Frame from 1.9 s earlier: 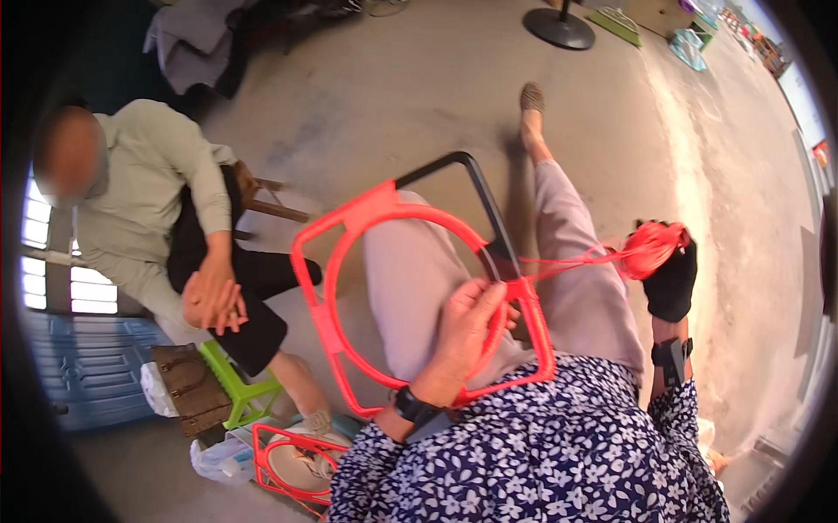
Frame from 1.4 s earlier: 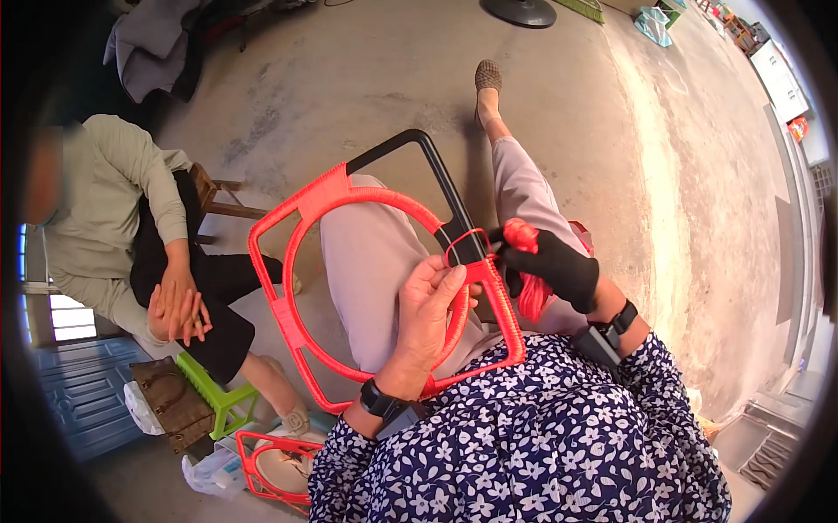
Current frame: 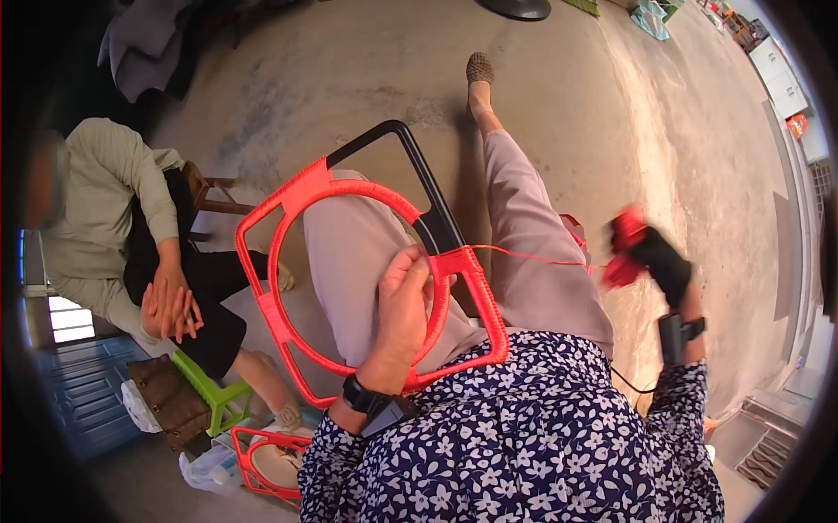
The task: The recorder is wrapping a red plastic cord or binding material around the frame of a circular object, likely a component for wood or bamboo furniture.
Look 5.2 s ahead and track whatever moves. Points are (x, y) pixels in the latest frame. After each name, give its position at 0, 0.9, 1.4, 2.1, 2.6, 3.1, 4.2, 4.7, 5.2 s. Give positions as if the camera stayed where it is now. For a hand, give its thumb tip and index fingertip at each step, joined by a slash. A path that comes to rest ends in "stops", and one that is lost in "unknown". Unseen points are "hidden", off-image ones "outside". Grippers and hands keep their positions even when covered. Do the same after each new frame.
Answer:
bundle of red plastic cord: (626, 246) (554, 201) (607, 259) (532, 270) (559, 239) (536, 241) (517, 251) (525, 262) (532, 254)
left hand: (421, 256)/(434, 251) (417, 260)/(410, 244) (424, 252)/(438, 252) (415, 254)/(429, 250) (433, 256)/(443, 260) (441, 257)/(447, 264) (442, 261)/(451, 267) (449, 266)/(456, 274) (442, 258)/(453, 267)
right hand: (582, 281)/(561, 252) (528, 213)/(524, 189) (607, 251)/(598, 242) (507, 262)/(498, 269) (560, 199)/(561, 215) (511, 228)/(513, 227) (487, 258)/(490, 242) (501, 257)/(494, 246) (530, 222)/(518, 216)

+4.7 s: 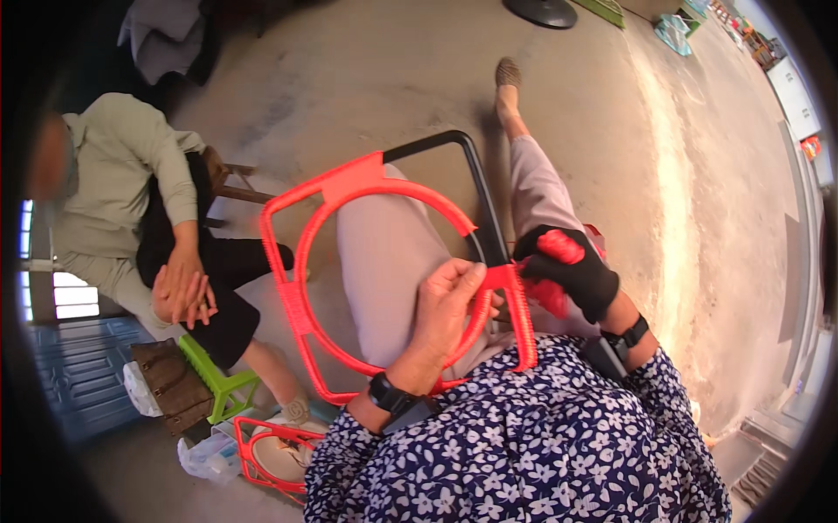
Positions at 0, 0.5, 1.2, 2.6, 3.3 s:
bundle of red plastic cord: (554, 268) (558, 261) (543, 226) (650, 221) (556, 254)
left hand: (478, 267)/(485, 275) (473, 259)/(482, 268) (466, 256)/(483, 266) (471, 255)/(475, 240) (471, 258)/(474, 257)
right hand: (531, 262)/(525, 250) (559, 229)/(546, 222) (545, 225)/(549, 199) (668, 204)/(651, 190) (529, 247)/(521, 248)

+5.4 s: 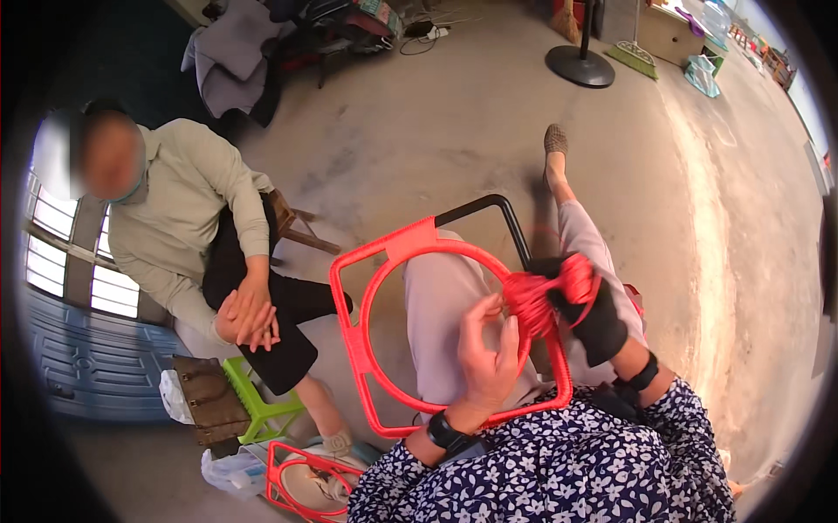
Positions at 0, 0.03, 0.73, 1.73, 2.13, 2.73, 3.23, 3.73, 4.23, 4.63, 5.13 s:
bundle of red plastic cord: (547, 293) (558, 285) (670, 277) (745, 294) (605, 310) (611, 290) (590, 298) (580, 309) (590, 303) (562, 250) (525, 280)
left hand: (515, 322)/(499, 301) (511, 319)/(497, 299) (509, 311)/(512, 314) (500, 313)/(507, 317) (492, 307)/(504, 314) (495, 308)/(504, 314) (503, 309)/(515, 318) (501, 312)/(511, 319) (508, 317)/(515, 323) (490, 306)/(510, 300) (489, 311)/(489, 292)
right hand: (546, 299)/(543, 277) (558, 287)/(558, 268) (658, 262)/(652, 254) (736, 281)/(737, 279) (597, 301)/(588, 301) (595, 282)/(588, 274) (588, 257)/(584, 273) (567, 275)/(567, 289) (583, 267)/(583, 281) (565, 260)/(561, 235) (534, 293)/(542, 284)

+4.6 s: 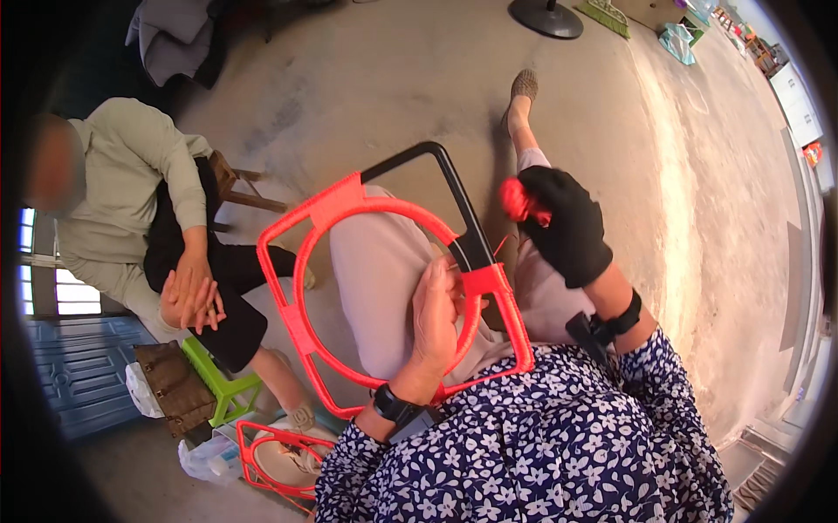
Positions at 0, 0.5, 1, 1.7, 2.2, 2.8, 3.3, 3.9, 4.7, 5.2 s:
bundle of red plastic cord: (521, 203) (480, 235) (437, 215) (513, 227) (685, 248) (595, 266) (612, 272) (590, 257) (570, 245) (611, 240)
left hand: (441, 264)/(463, 257) (440, 270)/(440, 248) (430, 267)/(427, 247) (454, 268)/(465, 260) (457, 266)/(462, 258) (458, 268)/(465, 266) (463, 265)/(469, 269) (462, 268)/(467, 258) (453, 267)/(453, 260) (443, 261)/(452, 257)
right hand: (524, 213)/(520, 186) (490, 250)/(499, 240) (475, 252)/(471, 240) (551, 214)/(534, 203) (644, 203)/(625, 202) (594, 235)/(573, 244) (596, 239)/(578, 233) (482, 297)/(467, 256) (575, 234)/(572, 212) (604, 222)/(592, 211)

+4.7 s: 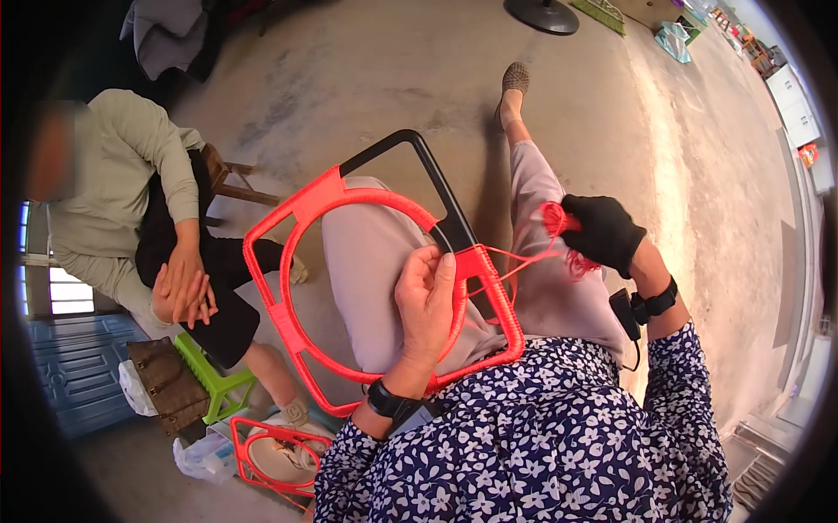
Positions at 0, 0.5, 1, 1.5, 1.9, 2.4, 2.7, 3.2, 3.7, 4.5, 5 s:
bundle of red plastic cord: (566, 238) (607, 233) (570, 229) (596, 234) (572, 199) (418, 236) (421, 233) (632, 207) (531, 257) (526, 240) (503, 260)
left hand: (447, 259)/(447, 253) (436, 254)/(445, 249) (441, 255)/(452, 245) (447, 254)/(459, 260) (450, 251)/(465, 251) (446, 262)/(444, 235) (451, 263)/(452, 241) (454, 258)/(456, 240) (459, 257)/(464, 249) (457, 255)/(462, 261) (449, 261)/(458, 263)
right hand: (571, 227)/(568, 205) (600, 216)/(588, 204) (577, 194)/(560, 201) (601, 203)/(599, 214) (569, 193)/(574, 181) (493, 237)/(483, 225) (476, 260)/(465, 238) (652, 199)/(644, 179) (521, 249)/(517, 247) (500, 226)/(506, 234) (479, 251)/(481, 253)

